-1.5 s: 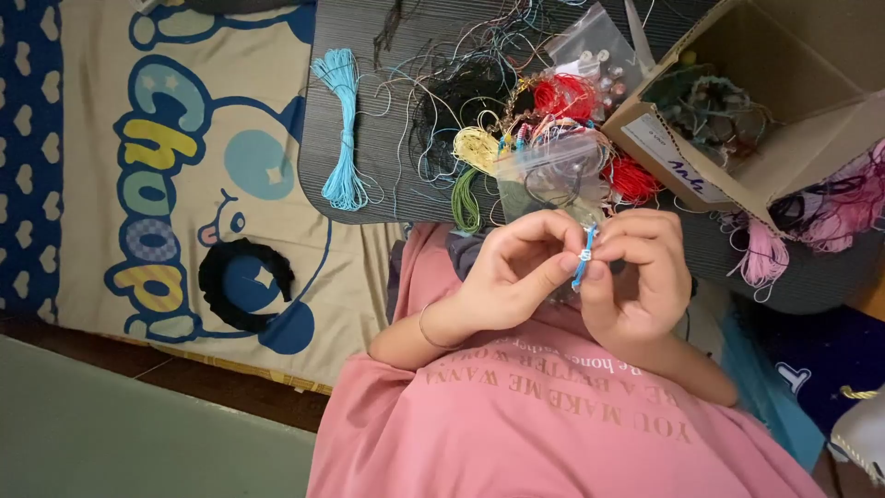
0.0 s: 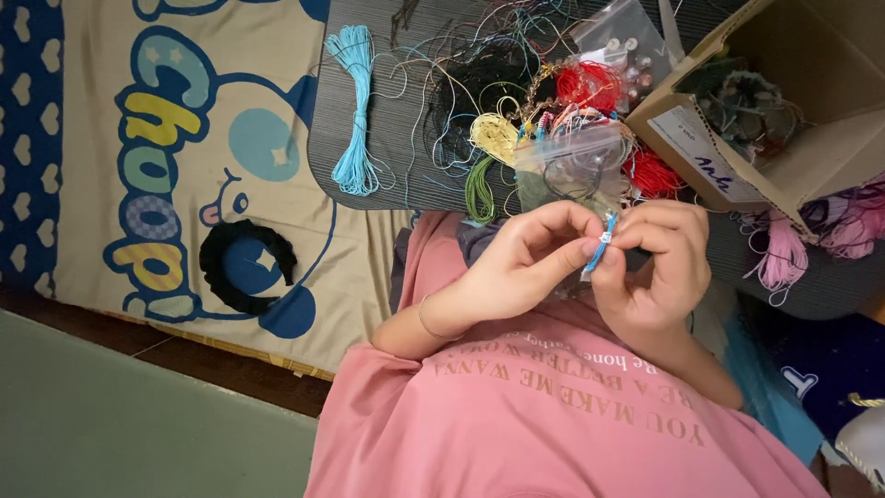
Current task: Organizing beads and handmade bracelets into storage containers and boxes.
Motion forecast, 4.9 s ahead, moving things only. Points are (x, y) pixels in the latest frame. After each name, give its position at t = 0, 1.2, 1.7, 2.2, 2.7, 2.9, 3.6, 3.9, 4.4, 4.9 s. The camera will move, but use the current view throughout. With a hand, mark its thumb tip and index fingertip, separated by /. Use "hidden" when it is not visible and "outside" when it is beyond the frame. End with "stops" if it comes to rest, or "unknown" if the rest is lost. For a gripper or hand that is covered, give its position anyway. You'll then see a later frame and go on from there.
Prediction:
blue and white braided bracelet: (600, 246) (607, 239) (607, 233) (615, 239) (610, 240) (605, 240) (602, 246) (592, 233) (603, 229) (602, 227)
left hand: (596, 242)/(605, 241) (599, 240)/(608, 234) (598, 236)/(602, 226) (604, 248)/(606, 235) (602, 242)/(605, 235) (603, 246)/(604, 237) (602, 236)/(606, 229) (590, 225)/(593, 216) (599, 231)/(602, 220) (595, 222)/(601, 217)
right hand: (606, 241)/(617, 242) (614, 238)/(624, 239) (606, 233)/(619, 236) (617, 242)/(628, 242) (614, 243)/(621, 243) (613, 235)/(618, 242) (620, 233)/(620, 240) (608, 246)/(609, 243) (616, 240)/(610, 230) (603, 222)/(608, 223)

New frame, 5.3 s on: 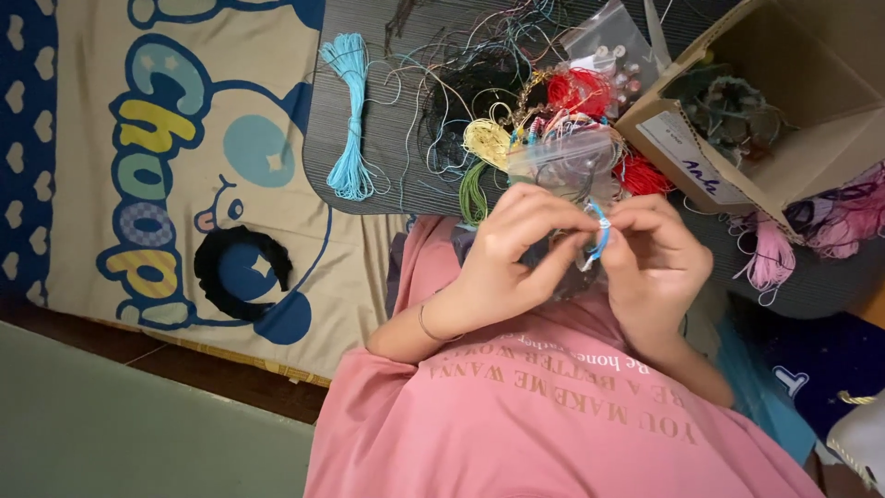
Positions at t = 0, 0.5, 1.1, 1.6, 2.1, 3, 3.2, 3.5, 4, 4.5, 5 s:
blue and white braided bracelet: (599, 232) (600, 239) (593, 247) (600, 243) (588, 270) (589, 282) (590, 285) (590, 288) (588, 290) (590, 271) (589, 252)
left hand: (585, 234)/(595, 225) (592, 247)/(593, 240) (595, 271)/(592, 248) (598, 278)/(603, 232) (575, 255)/(601, 256) (572, 282)/(596, 283) (583, 287)/(597, 279) (593, 287)/(597, 269) (588, 288)/(595, 281) (586, 272)/(582, 264) (579, 263)/(575, 258)
right hand: (602, 223)/(608, 226) (594, 236)/(606, 242) (581, 256)/(599, 257) (599, 251)/(609, 260) (603, 262)/(612, 273) (601, 283)/(600, 290) (609, 284)/(606, 287) (609, 279)/(609, 286) (602, 278)/(605, 274) (578, 275)/(597, 280) (589, 261)/(599, 262)

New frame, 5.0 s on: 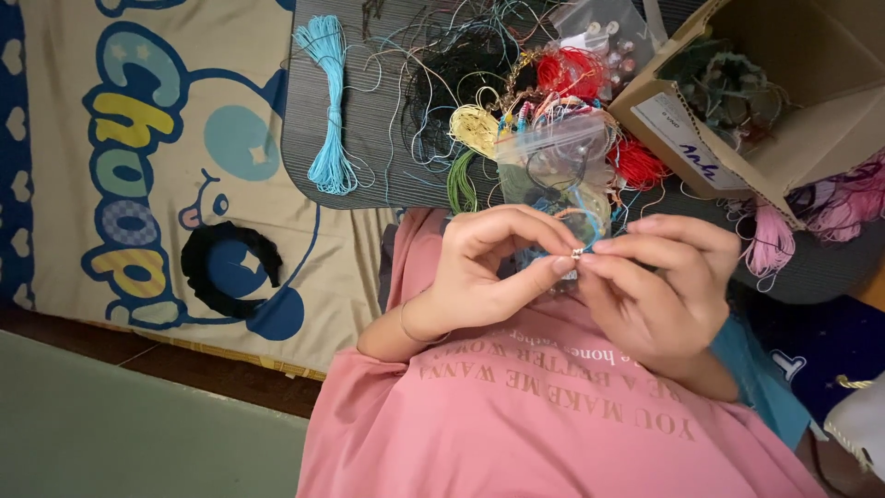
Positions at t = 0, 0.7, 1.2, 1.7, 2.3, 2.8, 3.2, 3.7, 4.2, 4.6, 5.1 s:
blue and white braided bracelet: (581, 249) (575, 250) (582, 244) (574, 217) (575, 221) (579, 220) (580, 226) (577, 234) (573, 220) (574, 221) (567, 236)
left hand: (570, 261)/(566, 256) (553, 250)/(551, 254) (562, 250)/(562, 251) (563, 228)/(564, 222) (568, 238)/(570, 221) (568, 234)/(572, 219) (567, 236)/(571, 228) (573, 239)/(574, 226) (564, 227)/(565, 221) (569, 230)/(566, 226) (569, 225)/(572, 205)
right hand: (580, 258)/(592, 259) (582, 264)/(594, 266) (579, 249)/(589, 256) (576, 215)/(580, 221) (582, 226)/(583, 227) (575, 231)/(588, 226) (572, 236)/(584, 235) (587, 233)/(591, 232) (569, 222)/(579, 221) (576, 222)/(584, 222) (576, 241)/(591, 236)

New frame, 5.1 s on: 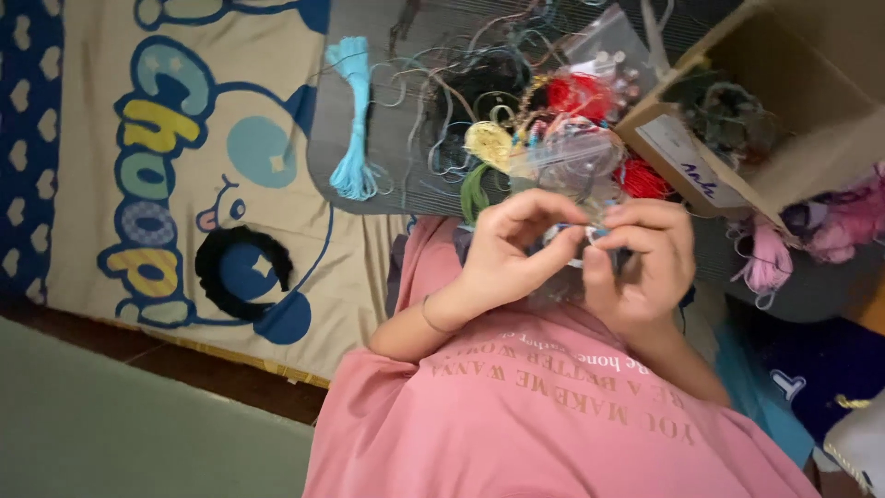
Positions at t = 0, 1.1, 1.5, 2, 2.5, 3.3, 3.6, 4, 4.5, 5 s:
blue and white braided bracelet: (578, 241) (606, 229) (598, 232) (610, 269) (616, 253) (578, 243) (613, 220) (652, 230) (700, 249) (671, 255)
clear zip bag of bracelets: (564, 183) (564, 183) (564, 183) (564, 183) (564, 183) (564, 183) (564, 183) (564, 183) (559, 231) (552, 230)
left hand: (580, 231)/(584, 212) (590, 230)/(598, 219) (571, 235)/(583, 241) (600, 281)/(603, 255) (584, 276)/(584, 251) (559, 238)/(568, 236) (540, 216)/(549, 196) (534, 196)/(497, 134) (535, 167)/(545, 166) (551, 260)/(539, 236)
right hand: (587, 245)/(601, 243) (608, 224)/(625, 227) (605, 229)/(623, 238) (606, 250)/(622, 261) (628, 242)/(682, 203) (606, 253)/(643, 173) (627, 254)/(696, 186) (696, 201)/(776, 149) (746, 181)/(735, 181) (734, 213)/(802, 222)

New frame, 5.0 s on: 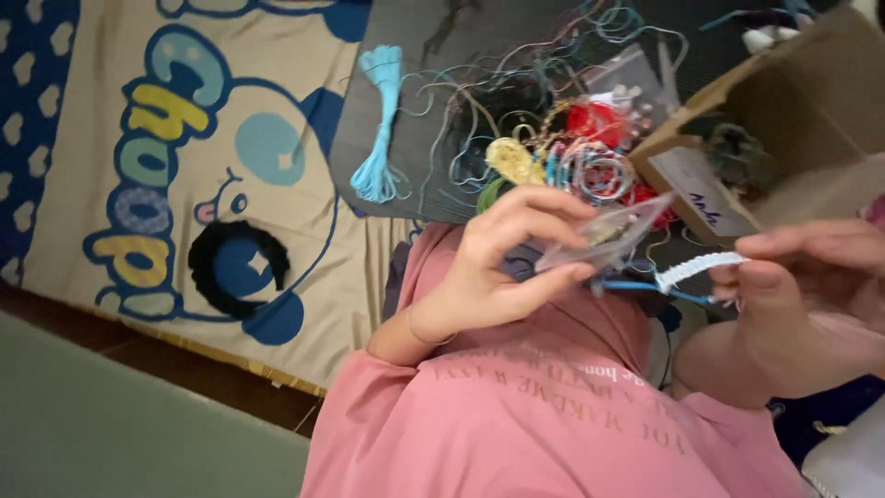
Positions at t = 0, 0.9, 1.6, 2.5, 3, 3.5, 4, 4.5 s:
blue and white braided bracelet: (691, 275) (700, 317) (693, 333) (679, 359) (664, 363) (649, 369) (618, 327) (623, 307)
clear zip bag of bracelets: (602, 238) (623, 272) (638, 311) (643, 352) (638, 360) (643, 358) (618, 324) (611, 309)
left hand: (587, 269)/(579, 246) (536, 233)/(713, 224) (574, 400)/(748, 241) (626, 462)/(742, 303) (635, 463)/(725, 316) (638, 461)/(729, 308) (585, 404)/(703, 275) (589, 329)/(681, 272)
right hand: (756, 239)/(815, 252) (784, 360)/outside (769, 364)/(838, 319) (771, 410)/(710, 404) (715, 383)/(708, 410) (693, 418)/(691, 429) (735, 483)/(641, 372) (794, 474)/(621, 334)

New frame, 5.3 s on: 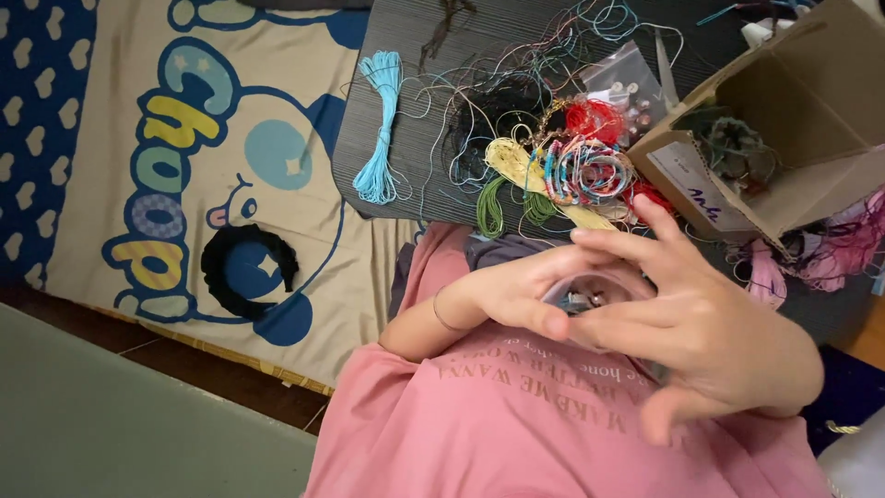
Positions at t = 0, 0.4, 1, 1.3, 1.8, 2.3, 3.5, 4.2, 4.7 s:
blue and white braided bracelet: (578, 300) (540, 287) (474, 263) (483, 256) (506, 252) (525, 292) (529, 289) hidden hidden
clear zip bag of bracelets: (586, 302) (488, 361) (459, 272) (469, 264) (494, 260) (518, 307) (519, 303) (527, 338) (554, 332)
white, pink and blue twisted bracelet: (643, 262) (643, 262) (643, 262) (627, 263) (623, 278) (637, 281) (637, 285) (650, 290) (603, 295)
open cardboard box with label: (765, 136) (765, 136) (765, 136) (778, 136) (803, 97) stops
left hand: (566, 330)/(648, 279) (543, 330)/(579, 283) (381, 345)/(497, 237) (396, 333)/(505, 230) (469, 252)/(529, 233) (449, 365)/(569, 292) (462, 358)/(571, 284) (410, 350)/(574, 327) (577, 324)/(582, 293)

